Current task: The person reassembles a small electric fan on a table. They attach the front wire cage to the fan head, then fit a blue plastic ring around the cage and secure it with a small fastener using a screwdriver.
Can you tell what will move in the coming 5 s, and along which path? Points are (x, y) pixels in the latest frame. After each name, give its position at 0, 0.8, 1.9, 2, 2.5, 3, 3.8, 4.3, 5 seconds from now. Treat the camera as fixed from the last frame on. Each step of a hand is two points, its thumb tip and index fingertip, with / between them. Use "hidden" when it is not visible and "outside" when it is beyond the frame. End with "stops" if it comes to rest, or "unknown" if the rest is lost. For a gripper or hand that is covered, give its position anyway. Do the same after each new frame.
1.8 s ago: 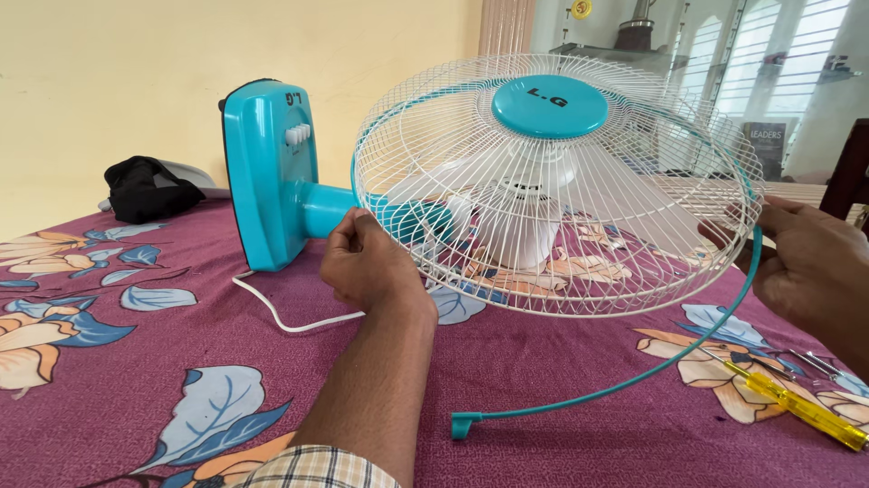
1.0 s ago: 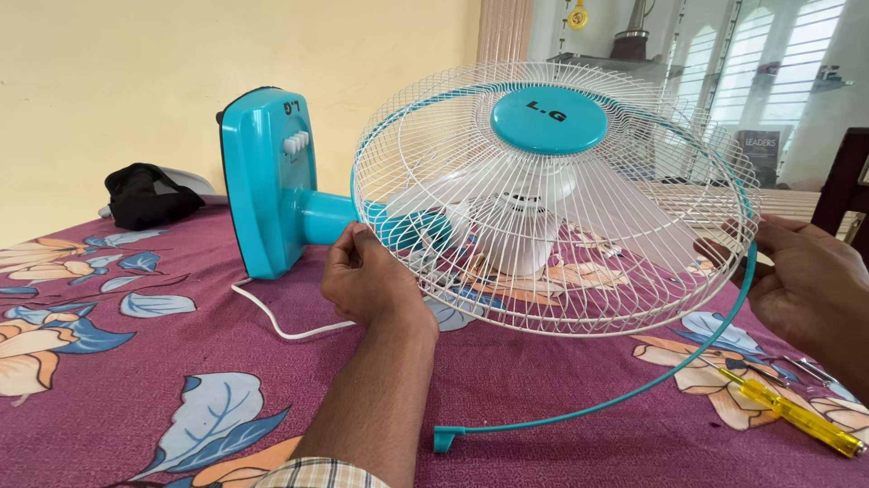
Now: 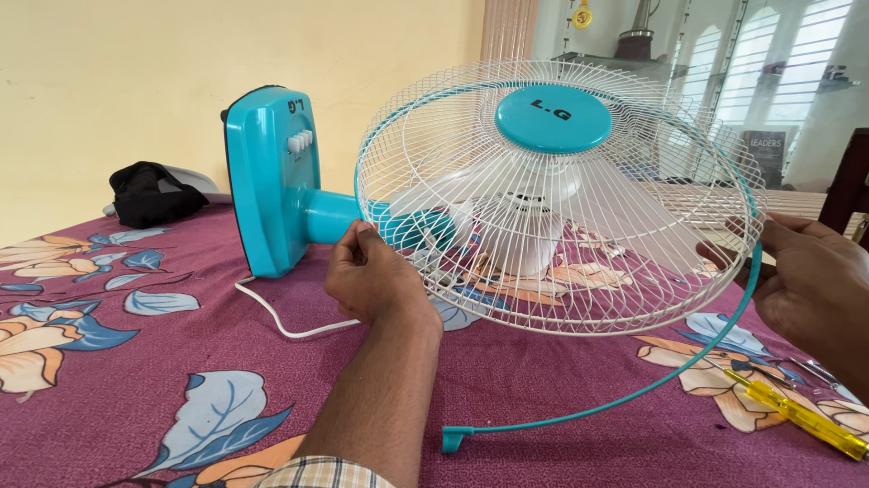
left hand: (367, 229)/(371, 224) (366, 228)/(372, 224) (366, 219)/(380, 230) (364, 220)/(385, 236) (372, 227)/(380, 233) stops
right hand: (758, 220)/(733, 224) (755, 224)/(734, 223) (752, 219)/(730, 224) (753, 217)/(729, 224) (749, 206)/(730, 215) (748, 200)/(738, 195) stops

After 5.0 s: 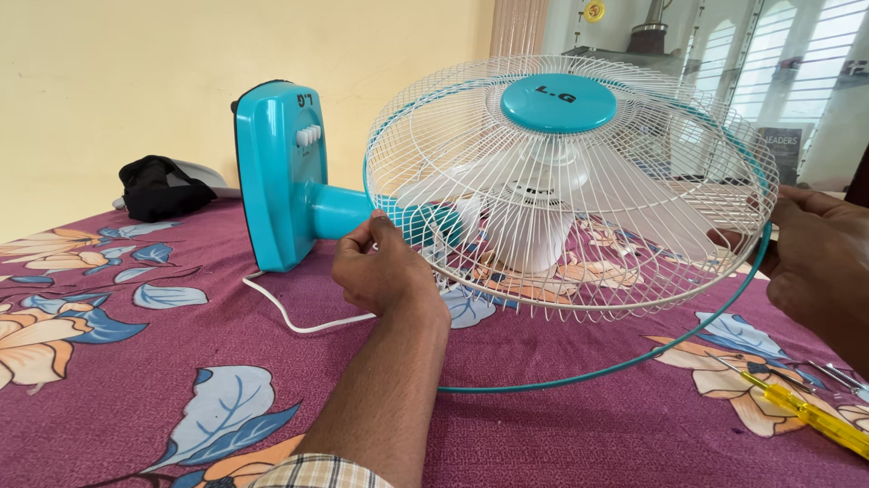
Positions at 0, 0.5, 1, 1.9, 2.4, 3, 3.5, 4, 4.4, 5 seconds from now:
blue plastic ring: (569, 235) (569, 235) (568, 234) (567, 236) (564, 233) (568, 214) (568, 191) (569, 205) (568, 199) (565, 213)
left hand: (379, 218)/(387, 224) (380, 219)/(388, 226) (378, 218)/(388, 223) (377, 216)/(392, 231) (384, 225)/(390, 231) (464, 291)/(379, 240) (462, 302)/(419, 265) (465, 374)/(389, 246) (481, 302)/(406, 242) (482, 339)/(392, 238)
right hand: (766, 195)/(755, 197) (766, 200)/(761, 196) (767, 202)/(756, 198) (745, 245)/(741, 235) (762, 205)/(740, 211) (762, 191)/(742, 203) (764, 186)/(743, 195) (784, 193)/(766, 197) (782, 199)/(764, 199) (781, 200)/(762, 196)

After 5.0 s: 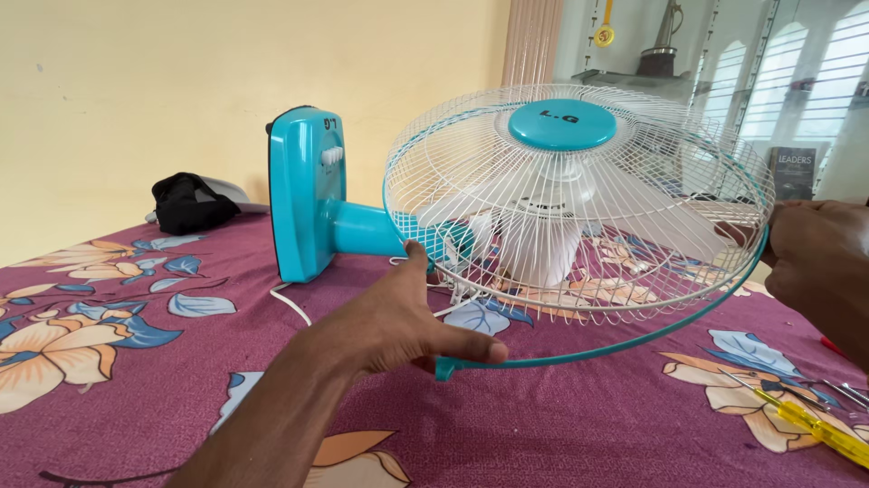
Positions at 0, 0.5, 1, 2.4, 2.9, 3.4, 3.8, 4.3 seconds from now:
white wire front cage with blue hub: (572, 182) (574, 188) (572, 184) (588, 174) stops
blue plastic ring: (577, 229) (578, 231) (576, 208) (587, 196) stops
blue table fan body: (396, 230) (396, 230) (396, 230) (406, 248) stops
yellow screwdriver: (811, 423) (811, 423) (811, 423) (811, 423) (811, 423) (811, 423) (737, 389) (648, 374)
left hand: (498, 346)/(410, 251) (492, 355)/(415, 260) (447, 288)/(436, 288) (595, 241)/(560, 240) (542, 224)/(515, 228) (517, 239)/(494, 234) stops
right hand: (790, 218)/(772, 214) (790, 218)/(771, 213) (781, 210)/(764, 202) (743, 227)/(721, 237) (710, 268)/(702, 258) (806, 363)/(807, 363) (729, 398)/(731, 385) (649, 372)/(652, 360)

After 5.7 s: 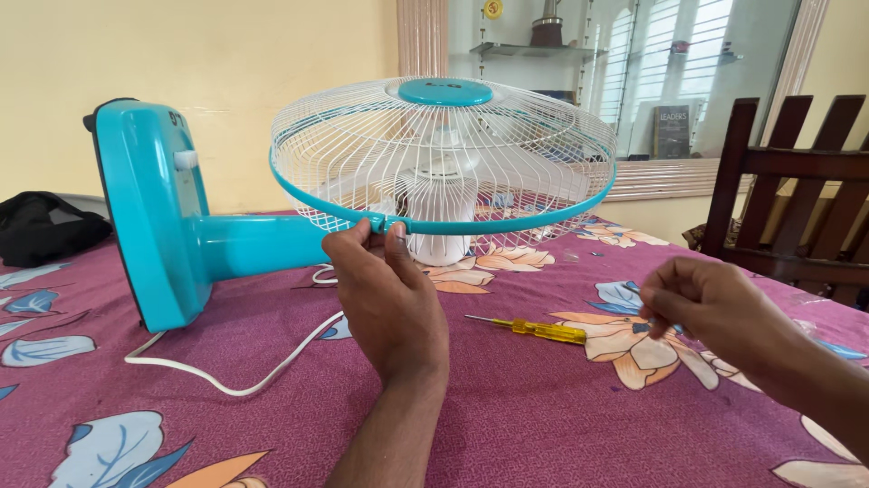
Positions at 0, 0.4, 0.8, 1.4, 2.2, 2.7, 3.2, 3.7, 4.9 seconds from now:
small metal screw: (634, 290) (533, 239) (433, 220) (405, 218) (413, 212) (419, 210) (422, 210) (427, 210) (427, 222)
left hand: (394, 229)/(367, 228) (392, 210)/(369, 215) (395, 209)/(377, 217) (387, 210)/(374, 216) (411, 212)/(396, 215) (415, 214)/(405, 215) (413, 210)/(406, 212) (422, 215)/(411, 211) (408, 220)/(410, 223)
right hand: (640, 291)/(646, 302) (558, 249)/(552, 247) (449, 227)/(446, 220) (418, 223)/(419, 217) (430, 218)/(440, 214) (431, 219)/(440, 214) (433, 219)/(432, 215) (438, 218)/(439, 220) (436, 234)/(434, 228)

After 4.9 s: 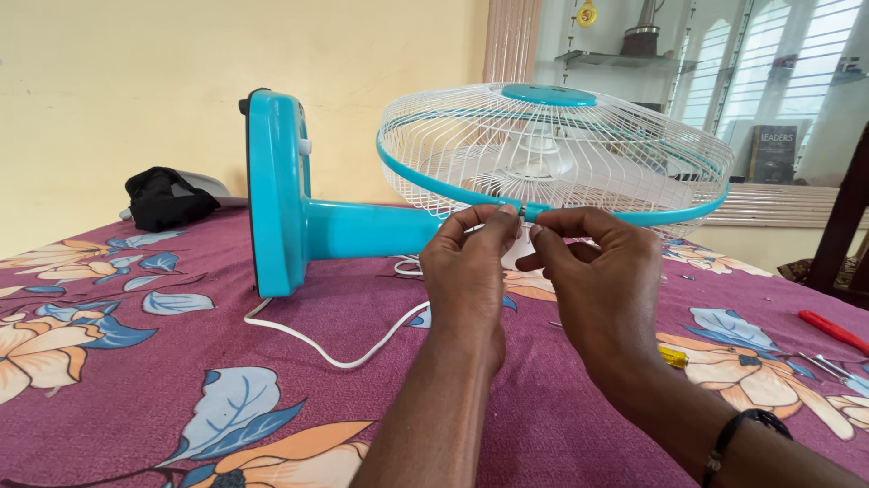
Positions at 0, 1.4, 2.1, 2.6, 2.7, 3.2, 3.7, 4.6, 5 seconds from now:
left hand: (508, 214)/(508, 218) (502, 213)/(502, 217) (515, 213)/(520, 218) (528, 220)/(532, 223) (530, 220)/(534, 223) (519, 210)/(523, 225) (515, 225)/(516, 234) (503, 221)/(519, 234) (498, 223)/(515, 231)
right hand: (534, 230)/(531, 224) (703, 322)/(706, 329) (549, 218)/(547, 216) (538, 215)/(538, 212) (537, 215)/(537, 212) (527, 219)/(531, 212) (527, 224)/(525, 216) (522, 231)/(522, 220) (519, 227)/(547, 202)

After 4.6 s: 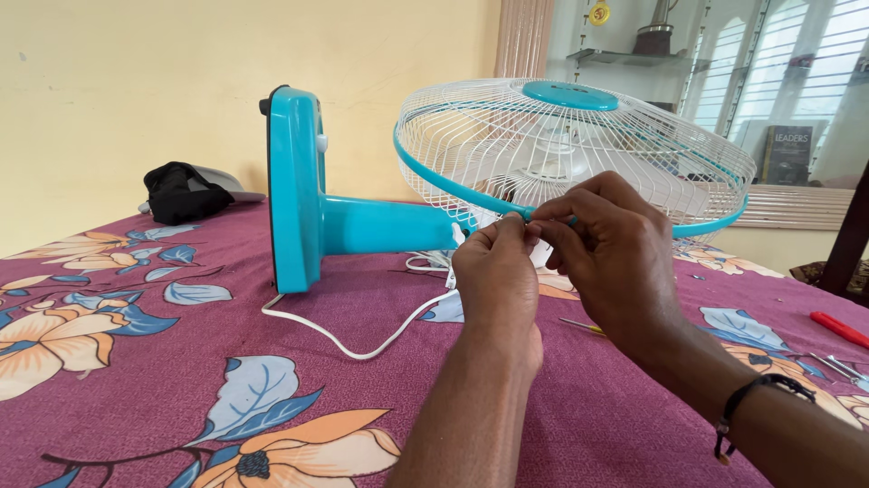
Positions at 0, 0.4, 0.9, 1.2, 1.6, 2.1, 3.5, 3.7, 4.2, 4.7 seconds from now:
small metal screw: hidden (552, 219) (552, 223) (553, 222) (552, 221) (543, 221) (540, 203) (533, 204) (533, 206) (527, 208)
left hand: (519, 216)/(534, 229) (513, 218)/(531, 226) (515, 223)/(531, 230) (515, 222)/(529, 229) (512, 220)/(524, 225) (519, 214)/(525, 219) (524, 203)/(524, 203) (526, 202)/(526, 205) (522, 203)/(522, 208) (512, 205)/(509, 212)
right hand: (538, 226)/(538, 215) (535, 222)/(563, 198) (533, 225)/(578, 201) (534, 227)/(572, 210) (542, 228)/(565, 221) (550, 229)/(557, 226) (547, 215)/(547, 192) (544, 213)/(542, 194) (546, 217)/(541, 201) (545, 219)/(541, 203)

